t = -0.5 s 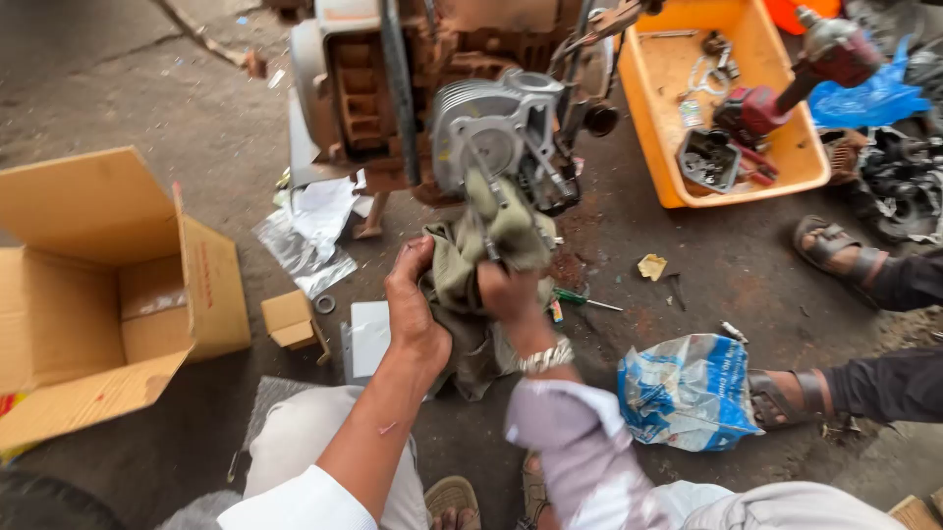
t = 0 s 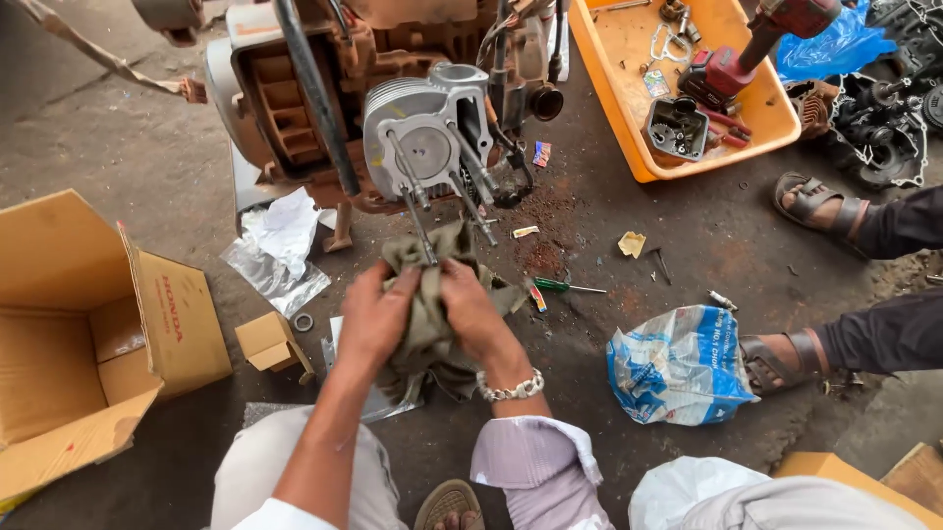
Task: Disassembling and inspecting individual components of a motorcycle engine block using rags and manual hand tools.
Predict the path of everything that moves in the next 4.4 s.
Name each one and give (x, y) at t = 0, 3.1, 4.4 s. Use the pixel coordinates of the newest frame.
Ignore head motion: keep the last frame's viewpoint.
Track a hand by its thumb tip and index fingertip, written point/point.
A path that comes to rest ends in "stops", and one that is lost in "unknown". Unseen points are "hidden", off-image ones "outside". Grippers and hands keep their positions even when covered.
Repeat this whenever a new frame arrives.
olive green rag: (432, 321) hidden (202, 367)
metal cylinder head: hidden outside (446, 406)

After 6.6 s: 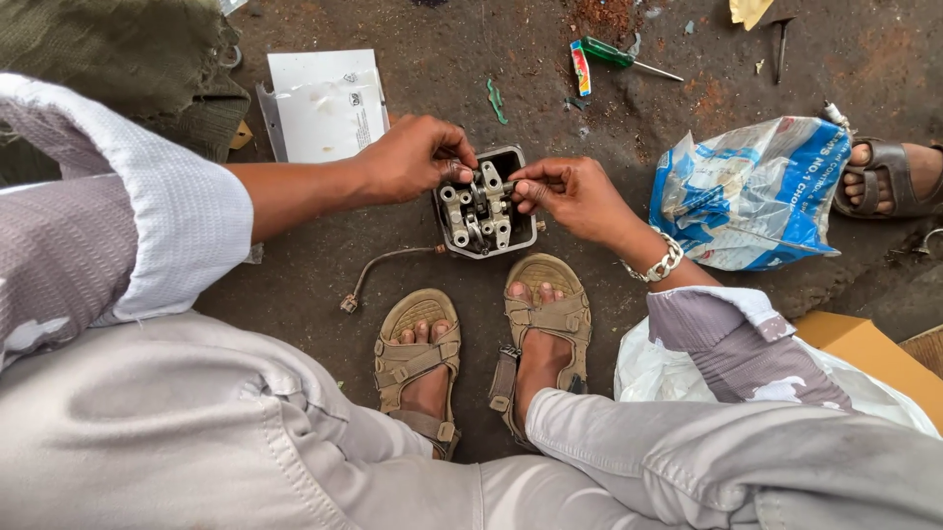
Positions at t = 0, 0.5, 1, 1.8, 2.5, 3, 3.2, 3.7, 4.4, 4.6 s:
left hand: (468, 180)/(471, 169) (469, 179)/(470, 169) (471, 176)/(473, 166) (458, 173)/(469, 163) (448, 178)/(461, 163) (457, 176)/(465, 163) stops

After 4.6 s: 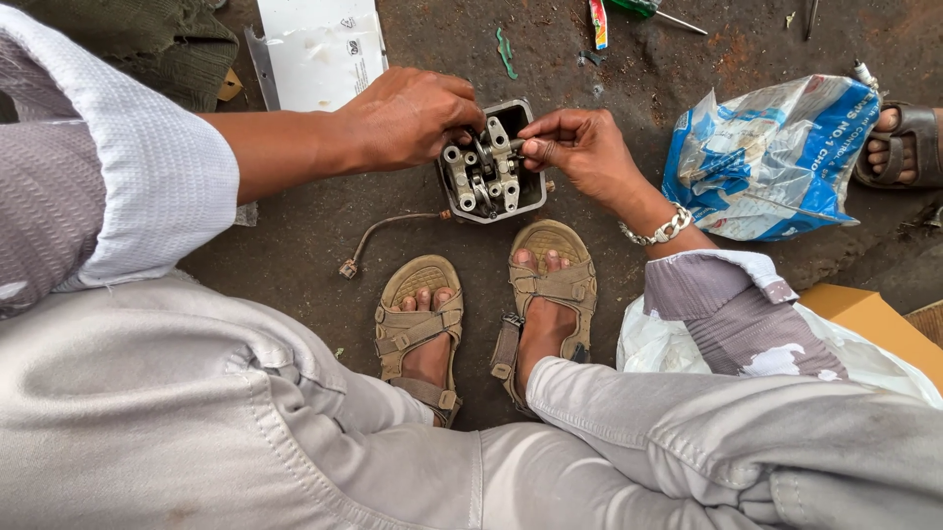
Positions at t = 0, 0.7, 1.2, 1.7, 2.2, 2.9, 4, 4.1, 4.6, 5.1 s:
metal rocker arm: hidden (464, 111) (456, 129) (439, 137) (426, 143) (445, 128) hidden hidden hidden hidden
short steel rocker shaft: hidden (570, 152) (577, 215) hidden hidden hidden hidden hidden hidden hidden
left hand: (463, 137)/(475, 128) (466, 106)/(476, 112) (468, 120)/(476, 120) (473, 150)/(448, 153) (448, 129)/(468, 125) (458, 103)/(469, 100) (459, 143)/(470, 132) (455, 139)/(464, 131) (441, 124)/(463, 123) (453, 119)/(472, 119)
right hand: (529, 146)/(523, 136) (596, 150)/(583, 147) (587, 175)/(574, 198) (490, 215)/(474, 221) (496, 217)/(499, 228) (523, 175)/(522, 167) (479, 170)/(499, 160) (476, 175)/(500, 156) (534, 150)/(538, 147) (521, 162)/(523, 158)

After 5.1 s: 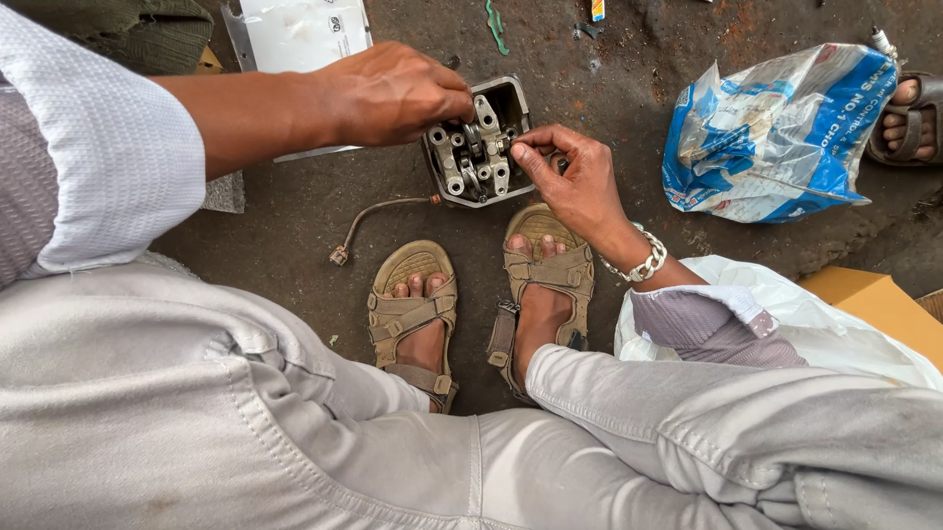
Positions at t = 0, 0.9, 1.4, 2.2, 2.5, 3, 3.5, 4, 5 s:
right hand: (516, 150)/(518, 147) (515, 153)/(517, 147) (515, 145)/(515, 135) (505, 142)/(502, 124) (511, 153)/(504, 128) (509, 141)/(502, 118) (503, 138)/(502, 134) (511, 150)/(500, 126) (508, 150)/(502, 123)

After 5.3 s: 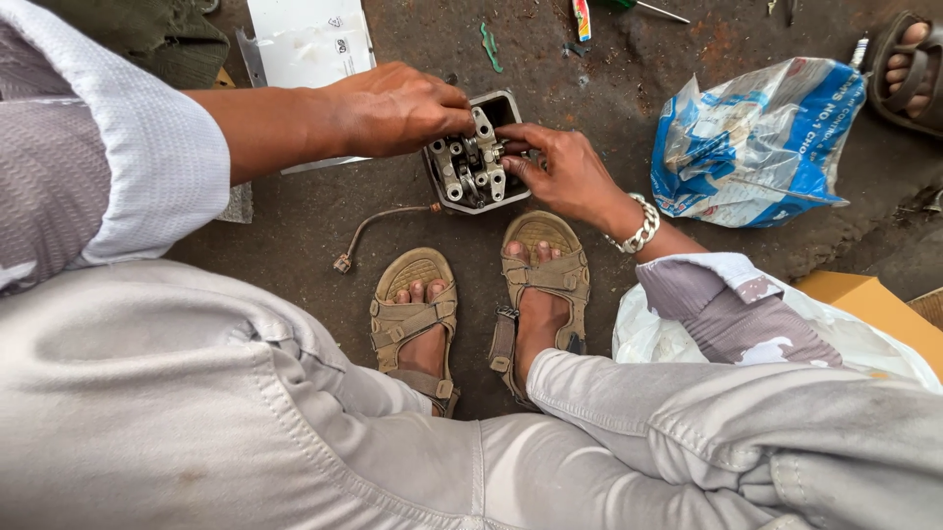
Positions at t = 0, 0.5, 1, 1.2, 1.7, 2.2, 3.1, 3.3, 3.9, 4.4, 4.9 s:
metal cylinder head: (476, 153) (504, 136) (504, 136) (504, 136) (504, 136) (513, 128) (524, 105) (527, 98) (515, 87) stops
metal rocker arm: hidden (453, 88) (399, 128) (379, 143) (379, 152) stops
green-handled screwdriver: (642, 6) (642, 6) (642, 6) (642, 6) (642, 6) (642, 6) outside outside (605, 16) (617, 77) (597, 71)
left hand: (438, 122)/(470, 120) (448, 81)/(464, 72) (359, 149)/(371, 147) (361, 142)/(387, 134) (492, 206)/(468, 180) (494, 213)/(463, 84) (535, 167)/(526, 73) (540, 153)/(525, 66) (541, 144)/(525, 47) (537, 147)/(514, 52) (535, 141)/(516, 45)
right hand: (505, 162)/(499, 132) (553, 168)/(547, 146) (504, 197)/(521, 178) (504, 196)/(512, 177) (567, 151)/(571, 135) (590, 162)/(580, 138) outside outside (616, 74)/outside (601, 112)/(633, 72) (587, 105)/(610, 66)

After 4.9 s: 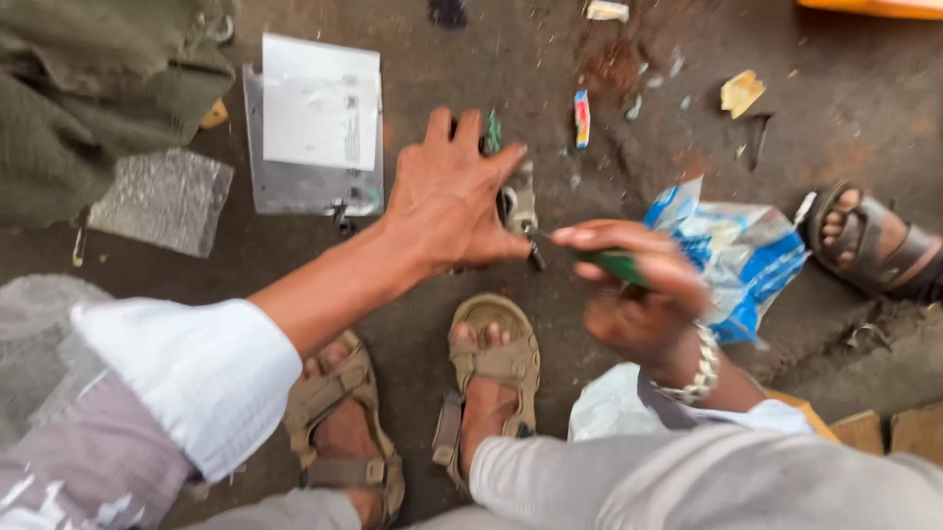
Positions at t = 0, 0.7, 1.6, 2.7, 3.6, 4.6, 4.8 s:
metal cylinder head: (501, 203) (494, 187) (499, 187) (506, 183) stops
green-handled screwdriver: (597, 258) (542, 258) (656, 230) (576, 278) (570, 82) (619, 176) (613, 173)
left hand: (513, 252)/(510, 154) (513, 249)/(508, 146) (471, 243)/(488, 155) (411, 215)/(407, 198) (496, 158)/(493, 114) (491, 151)/(490, 137) (489, 150)/(491, 137)
right hand: (574, 248)/(607, 238) (539, 263)/(539, 259) (607, 215)/(605, 197) (498, 251)/(515, 252) (518, 125)/(486, 124) (597, 176)/(586, 160) (609, 171)/(590, 157)

